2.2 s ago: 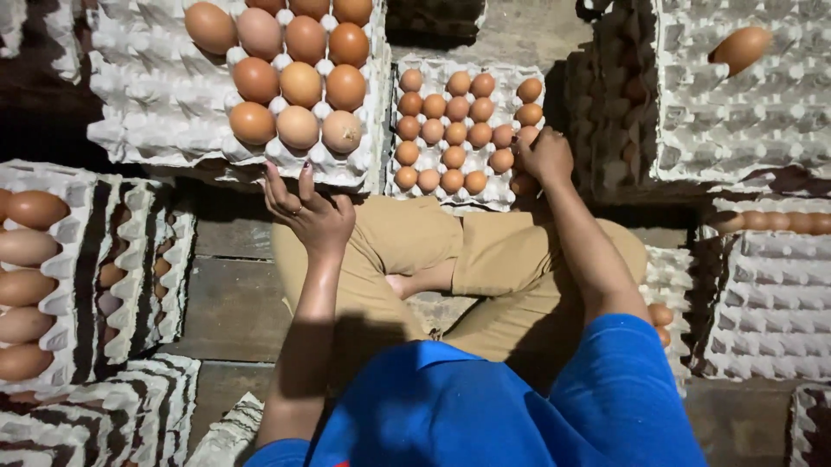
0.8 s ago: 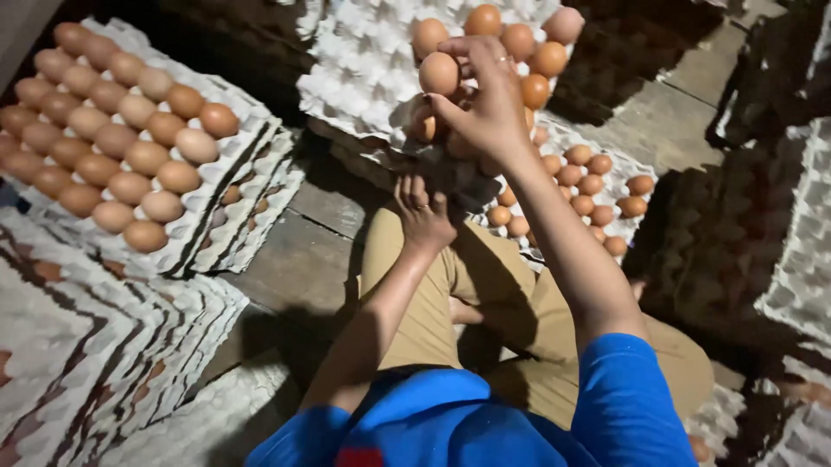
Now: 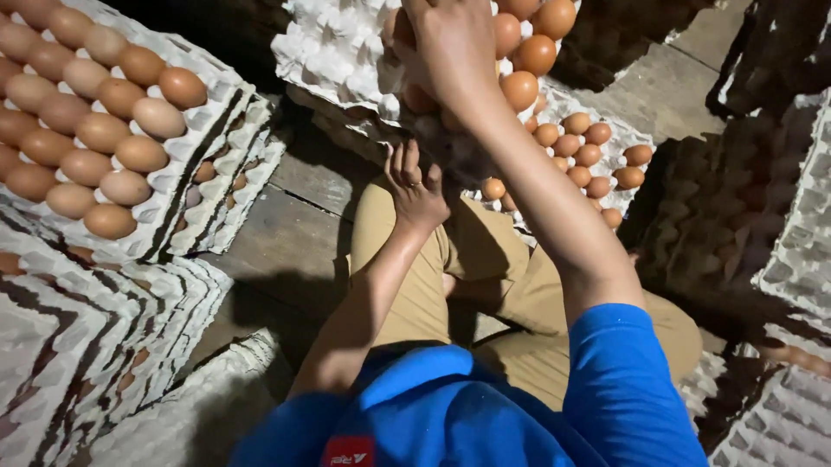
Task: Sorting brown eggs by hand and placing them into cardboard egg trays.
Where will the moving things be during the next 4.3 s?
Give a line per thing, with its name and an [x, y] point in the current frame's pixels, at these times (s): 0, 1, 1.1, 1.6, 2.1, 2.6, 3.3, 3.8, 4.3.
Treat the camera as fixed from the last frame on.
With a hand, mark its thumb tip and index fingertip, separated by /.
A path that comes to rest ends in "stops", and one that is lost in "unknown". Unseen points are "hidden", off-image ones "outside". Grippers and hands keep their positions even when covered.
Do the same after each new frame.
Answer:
brown egg: [556, 124] [556, 124] [556, 124] [556, 124] [560, 124] [564, 123] [563, 82] outside outside
left hand: [437, 165]/[433, 155] [443, 169]/[444, 143] [444, 169]/[444, 142] [442, 170]/[441, 144] [443, 171]/[444, 148] [440, 171]/[443, 148] [442, 173]/[440, 146] [445, 175]/[444, 148] [444, 178]/[446, 150]
right hand: [402, 38]/[401, 19] [622, 224]/[638, 226] [614, 223]/[631, 231] [580, 191]/[596, 178] [542, 144]/[553, 127] [566, 124]/[573, 109] [580, 98]/[571, 58] outside outside

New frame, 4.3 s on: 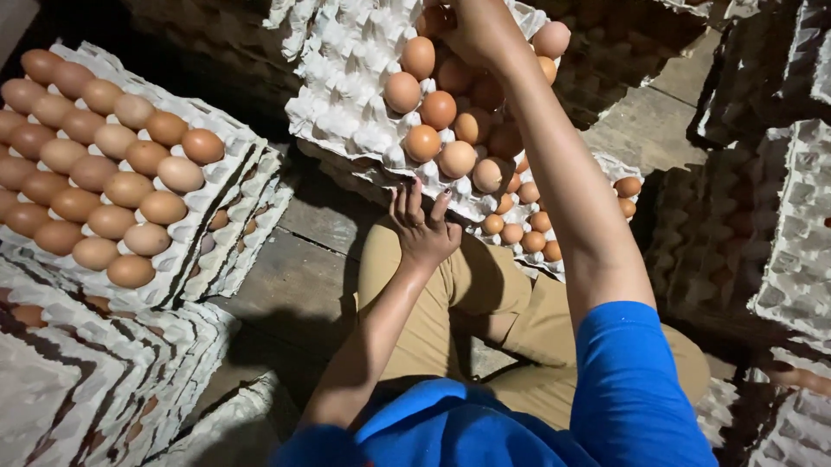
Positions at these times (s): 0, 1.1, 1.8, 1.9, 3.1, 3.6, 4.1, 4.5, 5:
brown egg: hidden [611, 257] [604, 246] [604, 243] [405, 117] [395, 126] stops
brown egg: [532, 241] [532, 241] [532, 241] [532, 241] [532, 241] [532, 241] [532, 241] [539, 231] [567, 236]
right hand: [448, 25]/[441, 20] [630, 236]/[635, 216] [598, 258]/[610, 244] [601, 259]/[612, 235] [402, 133]/[404, 103] [448, 116]/[461, 69] [570, 240]/[580, 229] [533, 243]/[541, 222] [555, 250]/[577, 220]

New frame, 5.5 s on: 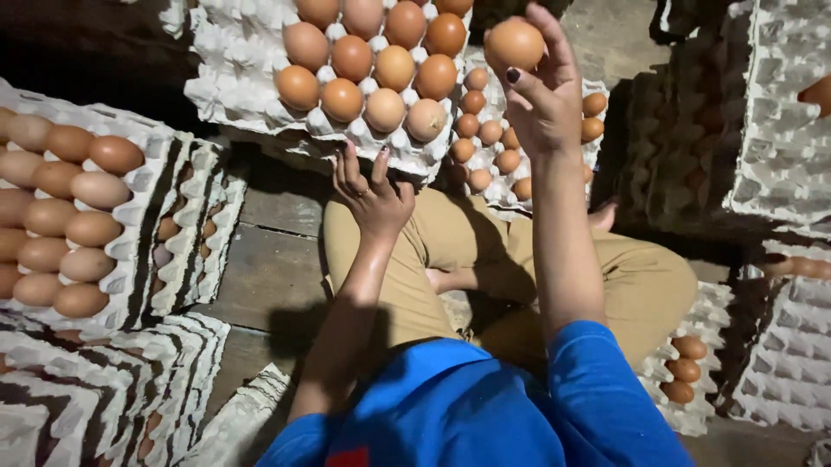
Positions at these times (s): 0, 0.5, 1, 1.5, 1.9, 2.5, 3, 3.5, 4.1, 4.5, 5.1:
brown egg: [514, 47] [536, 108] [758, 170] outside outside outside stops
brown egg: [523, 189] [523, 189] [523, 189] [523, 189] [523, 189] [523, 189] [515, 195] [679, 193] outside outside outside
left hand: [393, 177]/[383, 152] [395, 180]/[386, 155] [388, 186]/[382, 161] [377, 188]/[373, 163] [376, 192]/[373, 166] [379, 191]/[374, 167] [384, 181]/[370, 161] [384, 178]/[370, 155] [378, 184]/[372, 157] [378, 186]/[372, 160] [383, 178]/[370, 157]
right hand: [513, 82]/[535, 17] [535, 132]/[542, 80] [713, 183]/[735, 139] outside outside [763, 144]/[795, 97] [519, 207]/[521, 184] [701, 204]/[694, 168] [823, 183]/outside [790, 106]/outside [558, 179]/[567, 158]

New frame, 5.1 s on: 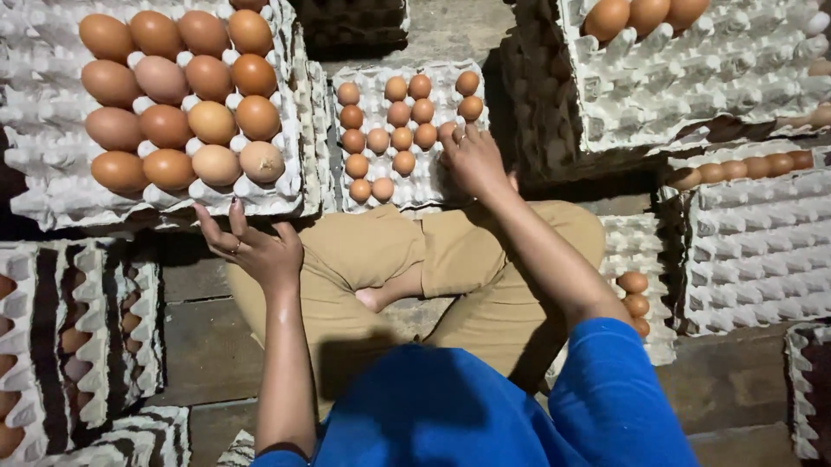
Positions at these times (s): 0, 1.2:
right hand: [448, 161]/[446, 139] [662, 66]/[706, 38]

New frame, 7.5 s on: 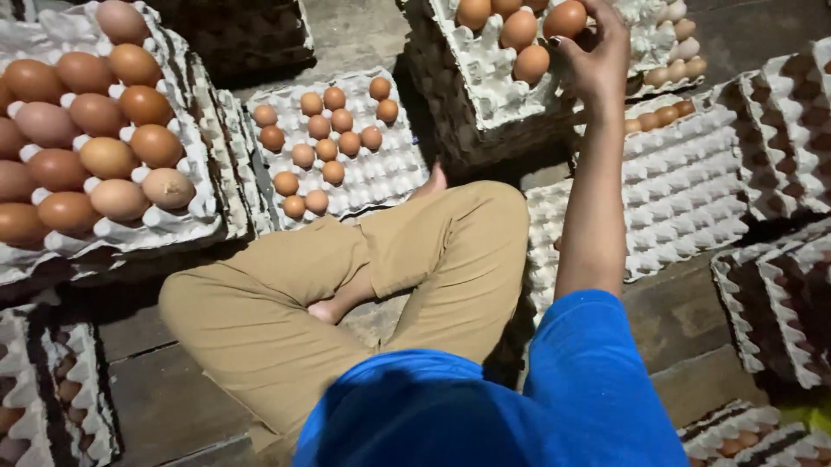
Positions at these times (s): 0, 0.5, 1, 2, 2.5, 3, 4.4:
brown egg: [286, 183] [286, 183] [286, 183] [294, 190] [382, 146] [488, 96] [507, 60]
right hand: [563, 42]/outside [582, 39]/[582, 3] [351, 127]/[337, 112] [308, 182]/[287, 164] [392, 159]/[383, 123] [482, 114]/[506, 81] [331, 221]/[327, 203]

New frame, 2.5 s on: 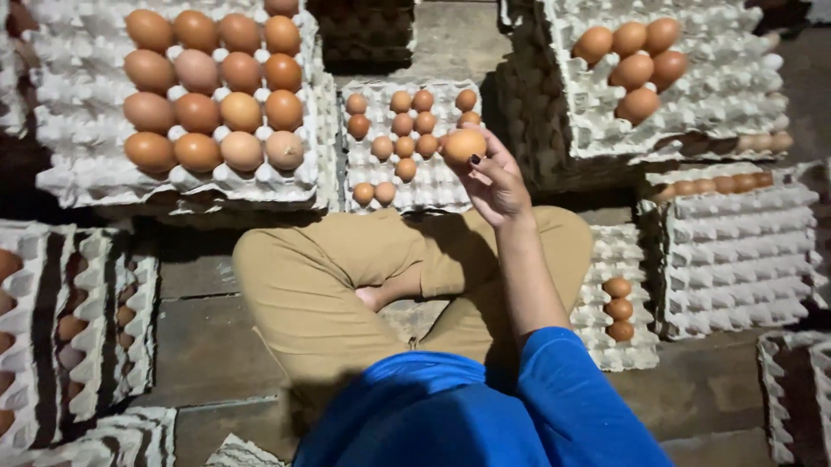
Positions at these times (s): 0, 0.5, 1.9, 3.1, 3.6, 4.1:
brown egg: [464, 147] [581, 118] [610, 87] stops
light brown egg: [384, 192] [384, 192] [386, 199] [691, 117] [688, 107] [681, 117]
right hand: [471, 161]/[468, 125] [570, 135]/[604, 107] [386, 208]/[386, 190] [676, 134]/[710, 103] [684, 127]/[707, 96] [465, 150]/[466, 122]

